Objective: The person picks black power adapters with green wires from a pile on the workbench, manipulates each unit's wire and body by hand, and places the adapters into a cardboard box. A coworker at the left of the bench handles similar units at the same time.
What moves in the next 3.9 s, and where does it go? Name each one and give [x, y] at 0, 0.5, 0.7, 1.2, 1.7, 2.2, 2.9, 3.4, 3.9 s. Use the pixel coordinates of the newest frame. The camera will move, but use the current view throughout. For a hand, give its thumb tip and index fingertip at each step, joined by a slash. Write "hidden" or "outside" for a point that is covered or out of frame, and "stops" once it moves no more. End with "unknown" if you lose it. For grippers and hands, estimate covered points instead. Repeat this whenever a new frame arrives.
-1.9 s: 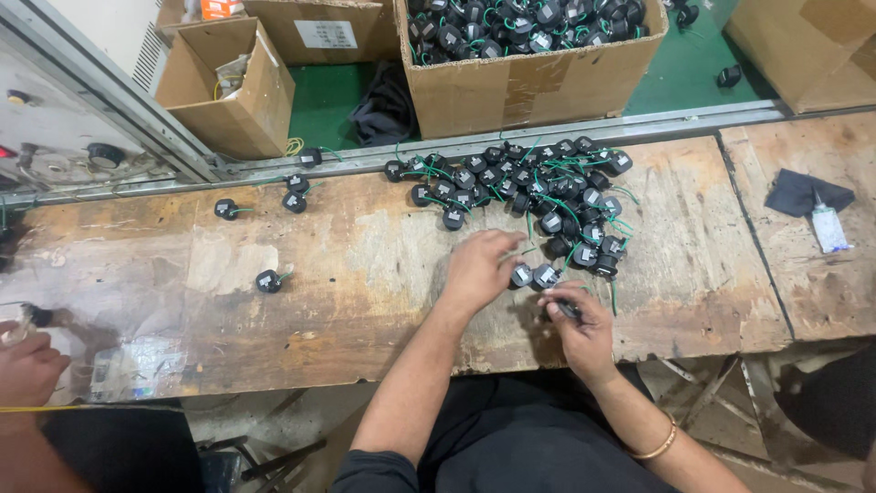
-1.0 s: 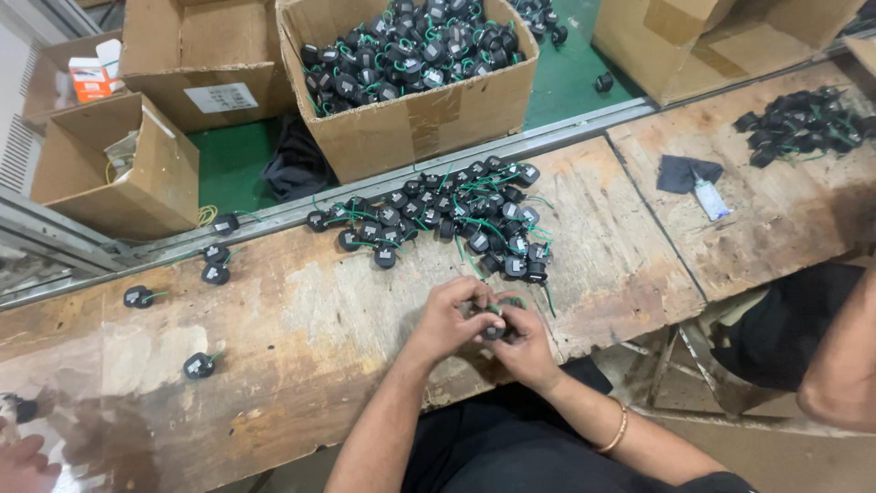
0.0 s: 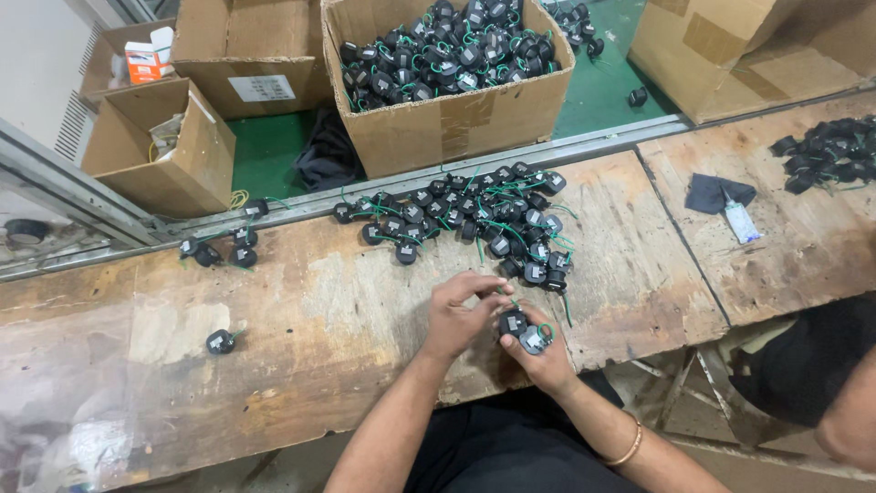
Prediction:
black adapter with green wire: [534, 340] [532, 341] [525, 345] [537, 323] [539, 325] [535, 320] [541, 323] [440, 71] hidden
black adapter with green wire: [513, 323] [509, 326] [508, 331] [522, 308] [523, 308] [523, 305] [528, 309] [418, 76] hidden
black adapter with green wire: [405, 253] [405, 253] [405, 253] [419, 261] [434, 270] [504, 321] [504, 325] [410, 96] hidden
left hand: [502, 301]/[505, 285] [498, 309]/[504, 307] [509, 324]/[499, 315] [435, 272]/[411, 251] [445, 273]/[442, 255] [483, 287]/[478, 254] [511, 309]/[497, 300] [384, 237]/[349, 213] [387, 246]/[369, 223]
right hand: [502, 339]/[505, 310] [498, 344]/[502, 317] [493, 342]/[501, 311] [524, 325]/[511, 300] [525, 327]/[511, 299] [521, 325]/[508, 300] [520, 330]/[510, 302] [414, 81]/[425, 46] [407, 259]/[396, 233]

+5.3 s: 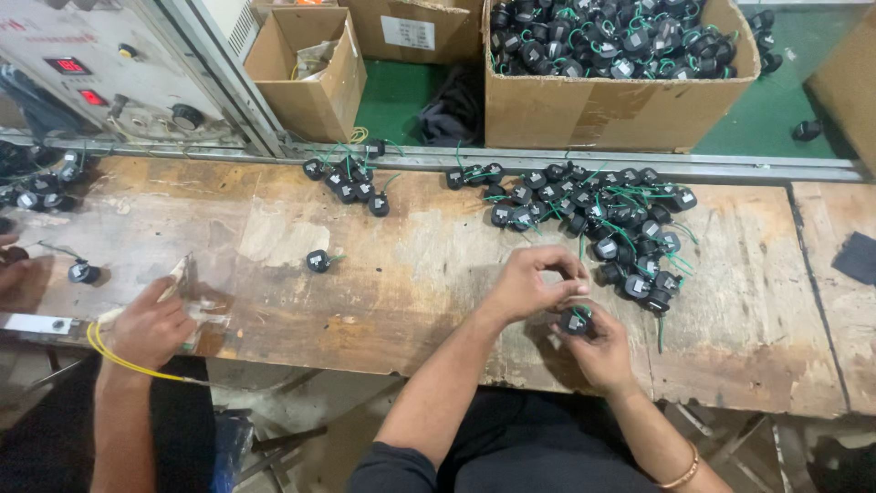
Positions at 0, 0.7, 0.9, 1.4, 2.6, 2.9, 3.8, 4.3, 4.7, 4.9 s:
black adapter with green wire: [576, 322] [592, 319] [595, 317] hidden hidden hidden hidden hidden hidden hidden
black adapter with green wire: [501, 216] [501, 232] [500, 237] [589, 309] [587, 316] [577, 326] [579, 323] [589, 317] [597, 311] [589, 325]
black adapter with green wire: hidden hidden hidden hidden hidden [505, 211] [595, 309] [599, 315] [626, 311] [616, 330]
left hand: [584, 290]/[578, 280] [518, 250]/[519, 229] [501, 241]/[498, 235] [591, 295]/[600, 281] [474, 191]/[456, 153] [503, 224]/[503, 188] [601, 288]/[611, 273] [606, 304]/[597, 285] [509, 212]/[492, 193] [510, 209]/[508, 200]
right hand: [556, 328]/[561, 310] [570, 324]/[582, 292] [574, 323]/[584, 292] [570, 320]/[582, 284] [567, 325]/[575, 295] [561, 328]/[553, 316] [588, 321]/[593, 293] [579, 318]/[592, 290] [610, 317]/[620, 303] [595, 332]/[602, 315]

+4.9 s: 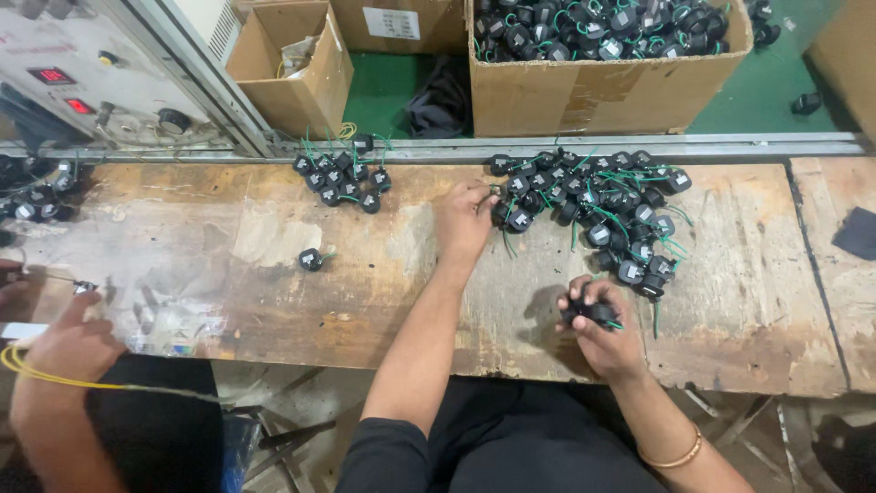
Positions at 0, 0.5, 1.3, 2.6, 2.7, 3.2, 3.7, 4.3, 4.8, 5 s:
black adapter with green wire: [491, 196] [575, 294] [602, 269] hidden hidden hidden hidden hidden hidden hidden
black adapter with green wire: [501, 215] [501, 215] hidden [591, 293] [587, 294] [581, 284] [580, 280] hidden hidden hidden
black adapter with green wire: hidden hidden hidden hidden hidden hidden [480, 198] [592, 283] [580, 298] [587, 289]
left hand: [494, 198]/[492, 188] [579, 274]/[595, 265] [502, 229]/[510, 181] [587, 284]/[588, 276] [589, 291]/[580, 282] [493, 204]/[504, 185] [476, 184]/[481, 179] [575, 267]/[590, 258] [580, 292]/[581, 277] [588, 278]/[593, 262]
right hand: [580, 318]/[587, 300] [578, 307]/[578, 280] [626, 284]/[597, 263] [608, 303]/[594, 281] [600, 306]/[588, 281] [592, 304]/[595, 261] [595, 303]/[596, 255] [604, 297]/[615, 270] [589, 310]/[608, 283] [595, 302]/[616, 279]

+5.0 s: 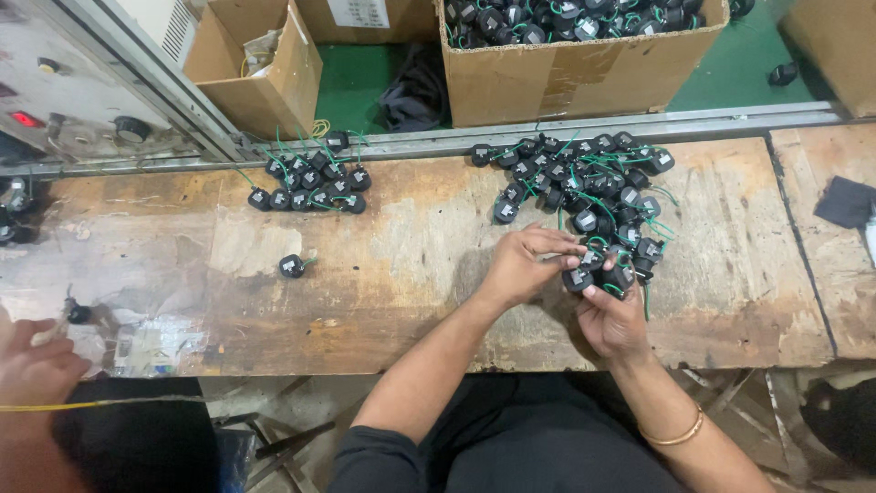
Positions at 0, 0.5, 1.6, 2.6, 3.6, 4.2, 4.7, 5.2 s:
black adapter with green wire: [505, 211] [505, 211] [525, 239] hidden [575, 297] [589, 292] [577, 169] hidden
black adapter with green wire: [578, 278] [575, 279] [551, 287] hidden hidden hidden [562, 181] hidden
left hand: [578, 267]/[583, 250] [540, 221]/[529, 193] [523, 237]/[528, 226] [574, 285]/[575, 274] [571, 288]/[586, 277] [579, 283]/[585, 275] [506, 205]/[478, 193] [479, 203]/[476, 185]
right hand: [587, 291]/[607, 266] [593, 285]/[603, 248] [589, 293]/[575, 239] [582, 291]/[577, 249] [569, 304]/[565, 271] [570, 302]/[580, 254] [578, 190]/[608, 128] [505, 29]/outside

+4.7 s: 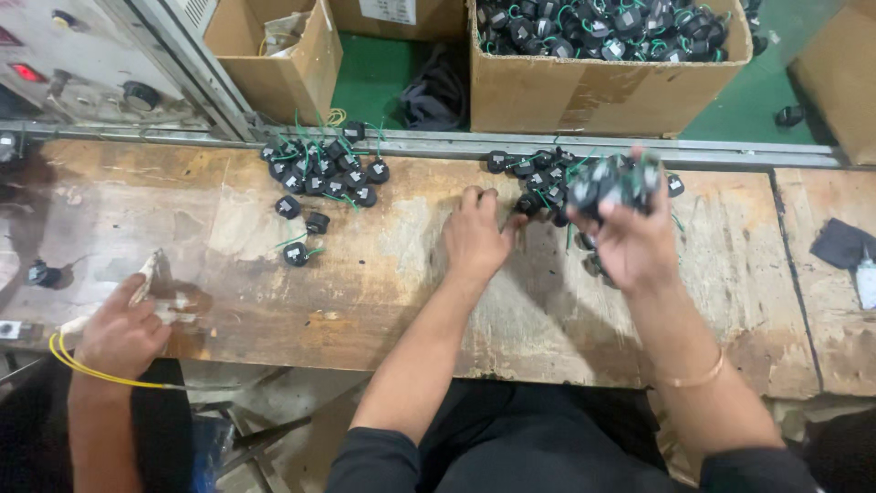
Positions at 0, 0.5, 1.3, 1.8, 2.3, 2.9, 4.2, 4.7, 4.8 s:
black adapter with green wire: [527, 204] [523, 214] [576, 299] [578, 301] [576, 313] hidden hidden hidden hidden
black adapter with green wire: hidden hidden hidden hidden [517, 203] [597, 299] [607, 308] stops
black adapter with green wire: hidden hidden [569, 202] [569, 202] [569, 202] [569, 202] [596, 301] stops
left hand: [522, 217]/[494, 201] [492, 211]/[491, 193] [588, 286]/[595, 275] [584, 283]/[579, 267] [510, 191]/[510, 185] [585, 289]/[607, 283] [588, 278]/[601, 268] [596, 297]/[594, 280] [595, 294]/[593, 277]
right hand: [603, 210]/[637, 152] [546, 42]/[545, 12] [576, 306]/[568, 284] [565, 313]/[573, 290] [562, 317]/[566, 298] [582, 300]/[581, 285] [582, 310]/[587, 284] [573, 316]/[589, 284] [573, 317]/[589, 284]

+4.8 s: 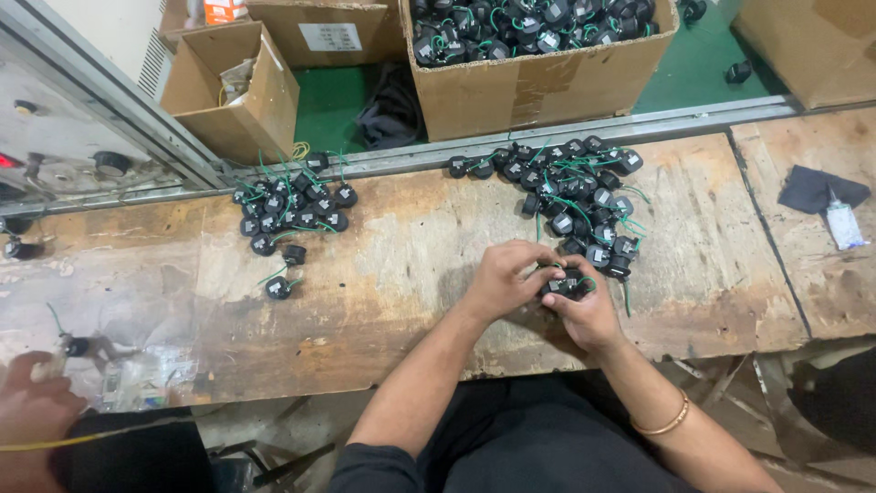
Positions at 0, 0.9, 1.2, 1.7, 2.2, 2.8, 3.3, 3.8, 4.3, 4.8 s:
black adapter with green wire: [558, 283] [564, 289] [585, 265] [591, 246] hidden hidden hidden hidden hidden hidden
black adapter with green wire: [457, 167] [457, 167] [457, 167] [506, 217] [563, 274] [563, 282] [559, 276] [559, 266] [557, 285] [565, 283]
black adapter with green wire: [482, 168] [482, 168] [482, 168] [482, 168] [482, 168] [482, 168] [482, 168] [481, 194] [562, 264] [592, 264]
left hand: [557, 273]/[552, 257] [564, 282]/[549, 266] [470, 191]/[459, 178] [465, 211]/[474, 200] [551, 284]/[560, 261] [551, 276]/[566, 266] [542, 250]/[533, 238] [475, 193]/[477, 181] [554, 263]/[563, 251] [568, 270]/[558, 259]
right hand: [546, 299]/[557, 264] [537, 301]/[554, 276] [594, 276]/[575, 256] [611, 265]/[588, 244] [570, 289]/[557, 253] [577, 280]/[573, 244] [578, 281]/[580, 248] [584, 273]/[574, 242] [569, 287]/[578, 244] [557, 299]/[601, 247]

